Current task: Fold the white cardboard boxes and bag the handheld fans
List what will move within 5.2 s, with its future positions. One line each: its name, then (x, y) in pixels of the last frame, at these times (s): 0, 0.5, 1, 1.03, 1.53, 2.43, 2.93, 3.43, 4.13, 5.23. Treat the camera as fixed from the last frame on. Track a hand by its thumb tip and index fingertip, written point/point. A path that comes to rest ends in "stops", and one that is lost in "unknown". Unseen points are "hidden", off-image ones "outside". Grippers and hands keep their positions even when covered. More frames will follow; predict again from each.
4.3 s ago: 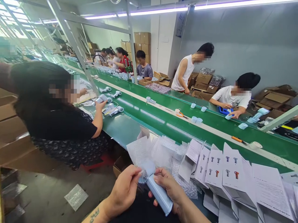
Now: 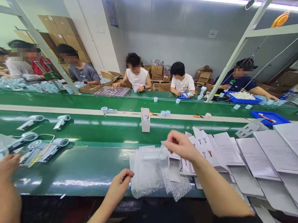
white cardboard box: (175, 165) (175, 165) (176, 157) (176, 157) (181, 151) (135, 178) (115, 160) (122, 156) (122, 153) (122, 153)
clear bubble wrap bag: (148, 172) (148, 172) (148, 172) (148, 172) (148, 172) (148, 172) (148, 172) (148, 172) (153, 166) (136, 177)
left hand: (132, 175)/(132, 177) (149, 180)/(148, 181) (151, 175)/(151, 173) (150, 172)/(150, 168) (149, 161)/(151, 156) (130, 199)/(131, 164) (119, 167)/(114, 152) (121, 168)/(118, 161) (157, 183)/(161, 186) (115, 187)/(112, 193)
right hand: (163, 143)/(167, 144) (172, 191)/(176, 190) unknown

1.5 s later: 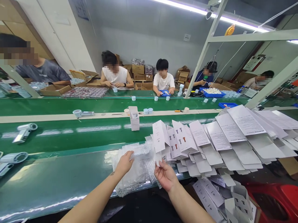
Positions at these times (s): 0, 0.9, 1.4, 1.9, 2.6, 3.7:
white cardboard box: (161, 142) (110, 175) (91, 164) (101, 159) (101, 156) (101, 156)
clear bubble wrap bag: (137, 168) (137, 168) (137, 168) (137, 168) (138, 164) (119, 176)
left hand: (133, 159)/(135, 154) (112, 197)/(111, 164) (98, 170)/(92, 156) (101, 172)/(98, 166) (142, 177)/(146, 179) (90, 186)/(88, 194)
right hand: (159, 162)/(163, 160) (125, 159)/(117, 148) (151, 175)/(151, 175) (159, 180)/(154, 172) (160, 181)/(153, 161) (141, 184)/(137, 177)

